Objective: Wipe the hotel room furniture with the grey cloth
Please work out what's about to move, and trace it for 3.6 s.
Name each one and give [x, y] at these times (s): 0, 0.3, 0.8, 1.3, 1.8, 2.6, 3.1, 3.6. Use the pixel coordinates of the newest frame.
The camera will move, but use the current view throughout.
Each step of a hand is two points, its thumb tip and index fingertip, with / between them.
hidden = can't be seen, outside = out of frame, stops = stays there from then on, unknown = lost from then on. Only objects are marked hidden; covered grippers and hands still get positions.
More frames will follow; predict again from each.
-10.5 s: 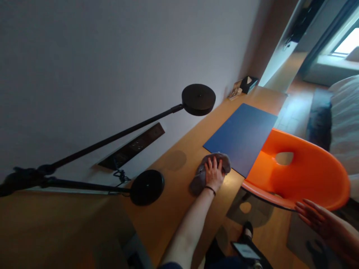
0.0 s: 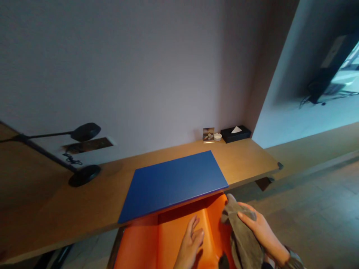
grey cloth: [242, 233] [241, 160] [275, 145] [226, 142] [222, 140] [229, 137] [234, 130] [238, 112]
left hand: [200, 230]/[195, 216] [236, 164]/[228, 158] [288, 157]/[281, 151] [224, 141]/[220, 139] [207, 132]/[205, 133] [230, 142]/[233, 140] [236, 134]/[239, 133] [240, 115]/[244, 114]
right hand: [240, 213]/[238, 205] [259, 165]/[252, 156] unknown

